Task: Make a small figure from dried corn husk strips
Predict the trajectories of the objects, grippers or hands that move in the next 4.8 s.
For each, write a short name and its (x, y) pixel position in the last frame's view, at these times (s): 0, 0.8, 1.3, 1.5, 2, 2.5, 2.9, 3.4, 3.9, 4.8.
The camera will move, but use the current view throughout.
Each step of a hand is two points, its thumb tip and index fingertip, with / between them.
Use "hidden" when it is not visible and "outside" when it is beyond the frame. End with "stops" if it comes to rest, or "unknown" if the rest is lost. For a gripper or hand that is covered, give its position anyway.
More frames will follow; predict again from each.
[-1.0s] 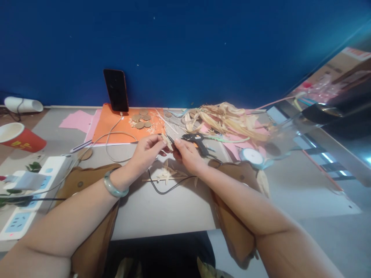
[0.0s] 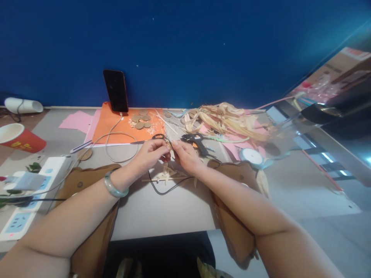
small black thread snips: (172, 145) (177, 142) (178, 141) (178, 141) (170, 144) (169, 145) (170, 146) (170, 146) (172, 142) (186, 133)
short corn husk strip: (169, 145) (169, 150) (166, 144) (166, 143) (159, 138) (158, 139) (158, 139) (158, 141) (159, 141) hidden
left hand: (174, 147)/(168, 154) (170, 157)/(170, 159) (168, 141)/(164, 142) (169, 143)/(166, 146) (166, 141)/(164, 144) (165, 142)/(163, 144) (166, 142)/(162, 145) (167, 142)/(162, 145) (165, 142)/(163, 145) (163, 170)/(167, 169)
right hand: (173, 140)/(175, 155) (167, 147)/(171, 149) (169, 145)/(173, 148) (169, 145)/(173, 148) (173, 140)/(171, 154) (172, 141)/(171, 155) (171, 141)/(171, 156) (170, 142)/(172, 157) (174, 138)/(174, 153) (179, 135)/(183, 142)

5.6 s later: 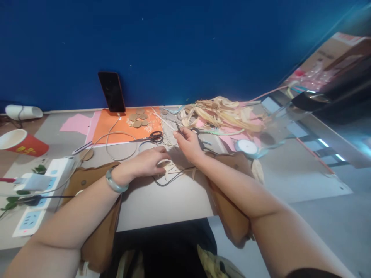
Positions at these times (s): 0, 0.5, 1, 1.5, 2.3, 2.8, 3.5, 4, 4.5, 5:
bunch of small corn husk snippets: (168, 165) (167, 162) (164, 164) (163, 167) (157, 166) (158, 170) (158, 169) (163, 170) (155, 151) (154, 151)
left hand: (165, 169)/(171, 161) (165, 164)/(167, 158) (164, 165)/(158, 161) (159, 161)/(160, 161) (154, 158)/(153, 158) (153, 160)/(153, 162) (157, 162)/(158, 162) (160, 167)/(157, 173) (152, 152)/(153, 153) (155, 154)/(154, 157)

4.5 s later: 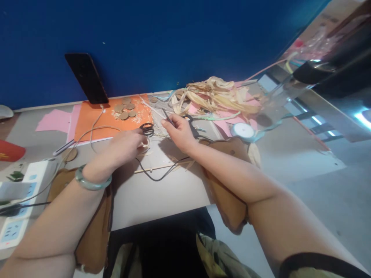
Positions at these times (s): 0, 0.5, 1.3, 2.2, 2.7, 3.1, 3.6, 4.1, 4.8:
left hand: (141, 146)/(143, 146) (145, 147)/(144, 150) (170, 156)/(170, 158) (174, 165)/(170, 168) (186, 172)/(184, 173) (188, 173)/(185, 175) (188, 172)/(186, 174) (185, 169)/(186, 172) unknown

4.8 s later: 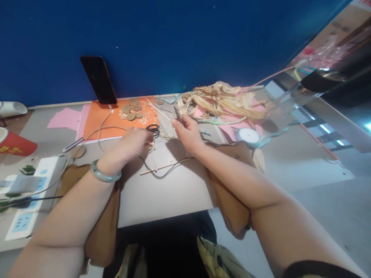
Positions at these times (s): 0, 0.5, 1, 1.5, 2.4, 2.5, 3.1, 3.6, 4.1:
small black thread snips: (179, 117) (180, 116) (180, 115) (166, 131) (163, 138) (164, 131) (165, 131) (163, 132) (174, 111)
right hand: (171, 119)/(178, 127) (173, 117)/(179, 126) (173, 116)/(179, 125) (165, 135)/(166, 140) (160, 141)/(164, 144) (161, 137)/(163, 140) (160, 136)/(161, 139) (160, 137)/(159, 140) (170, 117)/(172, 123)

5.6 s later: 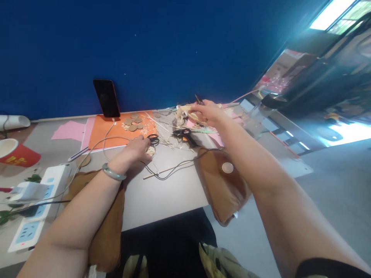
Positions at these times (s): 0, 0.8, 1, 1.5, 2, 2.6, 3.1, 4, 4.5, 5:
small black thread snips: (199, 101) (186, 99) (191, 89) hidden hidden hidden hidden hidden hidden (173, 154)
long wide corn husk strip: (182, 113) (175, 106) (174, 101) (179, 103) (172, 117) stops
pale blue ribbon spool: (232, 141) (232, 141) hidden hidden hidden (232, 141) (241, 130) (203, 137) stops
left hand: (150, 157)/(149, 148) (148, 158)/(148, 147) (149, 158)/(148, 147) (149, 159)/(147, 147) (149, 158)/(147, 146) (148, 158)/(147, 144) (148, 159)/(147, 143) (146, 148)/(146, 146) (144, 153)/(145, 154) (142, 151)/(145, 150)
right hand: (190, 106)/(195, 106) (178, 95)/(177, 97) (181, 86)/(180, 87) (173, 113)/(173, 115) (188, 121)/(185, 112) (230, 146)/(229, 133) (238, 131)/(237, 124) (197, 139)/(201, 131) (185, 144)/(186, 143) (179, 157)/(175, 152)

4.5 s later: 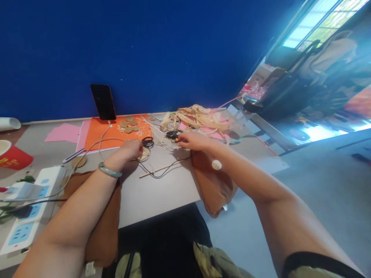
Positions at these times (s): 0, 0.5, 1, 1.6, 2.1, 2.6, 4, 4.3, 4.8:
black hot glue gun: (174, 136) (174, 136) (174, 136) hidden hidden hidden (178, 131) (174, 120) (173, 119)
tiny corn husk sliver: hidden hidden (153, 142) (152, 133) (146, 127) hidden (138, 120) (137, 118) (155, 133)
left hand: (140, 153)/(141, 154) (139, 151)/(141, 151) (144, 150)/(144, 151) (154, 138)/(151, 141) (148, 131)/(145, 134) (152, 141)/(150, 141) (139, 125)/(138, 126) (139, 124)/(137, 127) (156, 136)/(154, 139)
right hand: (179, 144)/(180, 143) (174, 157)/(170, 152) (157, 145)/(155, 143) (152, 135)/(155, 136) (163, 116)/(161, 117) (147, 140)/(142, 139) (179, 137)/(187, 137) (176, 129)/(180, 128) (161, 128)/(160, 128)

